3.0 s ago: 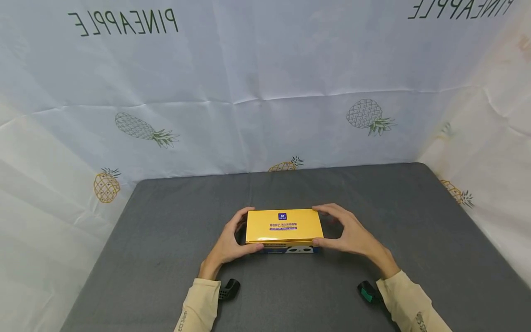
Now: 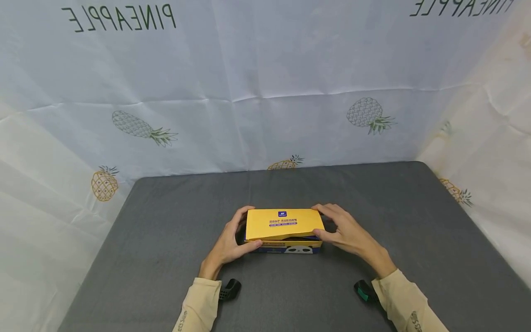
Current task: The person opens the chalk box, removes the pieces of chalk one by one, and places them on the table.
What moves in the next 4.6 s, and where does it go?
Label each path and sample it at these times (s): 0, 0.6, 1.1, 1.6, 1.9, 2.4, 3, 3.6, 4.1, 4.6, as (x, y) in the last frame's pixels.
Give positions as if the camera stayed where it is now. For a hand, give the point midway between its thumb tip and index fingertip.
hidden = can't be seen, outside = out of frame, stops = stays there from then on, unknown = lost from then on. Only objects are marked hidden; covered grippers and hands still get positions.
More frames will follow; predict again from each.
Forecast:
right hand: (312, 221) (314, 222) (317, 236) (318, 225) (318, 214) (316, 201) (314, 191) (316, 187) (311, 197) (314, 207)

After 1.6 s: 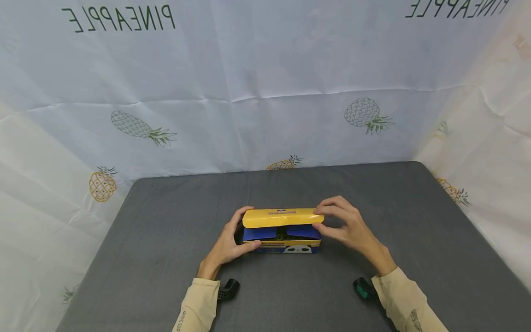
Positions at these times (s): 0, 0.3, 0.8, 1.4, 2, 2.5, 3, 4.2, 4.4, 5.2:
left hand: (256, 227) (256, 226) (256, 226) (256, 227) (257, 228) (256, 228) (256, 231) (274, 221) stops
right hand: (316, 223) (316, 213) (314, 200) (313, 190) (314, 186) (310, 196) (312, 206) (309, 221) (308, 227) (310, 226)

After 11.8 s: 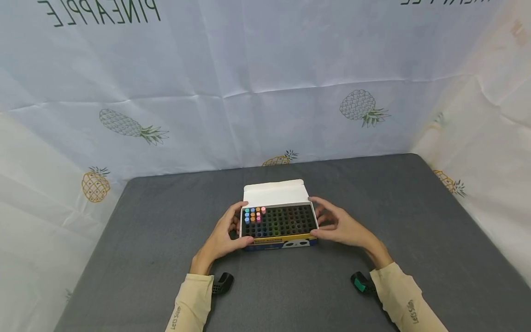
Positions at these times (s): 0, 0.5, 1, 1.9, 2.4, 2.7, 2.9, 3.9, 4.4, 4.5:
right hand: (312, 217) (313, 219) (306, 211) (267, 211) (263, 212) (264, 212) (264, 212) (262, 208) stops

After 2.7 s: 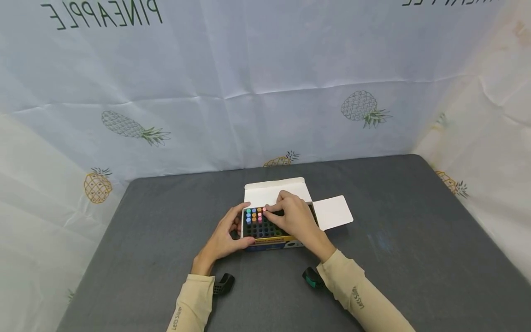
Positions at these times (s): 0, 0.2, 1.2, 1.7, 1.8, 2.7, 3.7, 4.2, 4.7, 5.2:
light pink chalk stick: (265, 210) (265, 210) (266, 209) (265, 208) (264, 208) (288, 204) (357, 242) (355, 239) (355, 244) (354, 244)
right hand: (265, 213) (265, 213) (263, 209) (263, 208) (263, 207) (292, 199) (359, 236) (356, 230) (353, 235) (355, 234)

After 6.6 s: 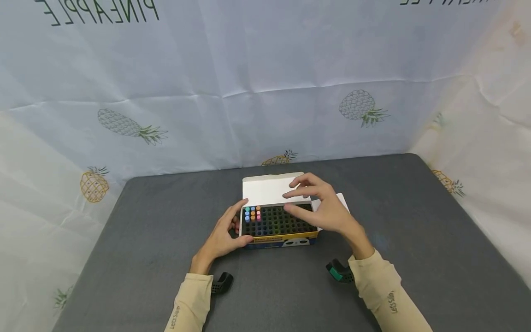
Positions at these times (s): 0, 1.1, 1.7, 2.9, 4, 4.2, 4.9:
right hand: (288, 205) (258, 221) (258, 221) (259, 221) (258, 213) (257, 212) (258, 204)

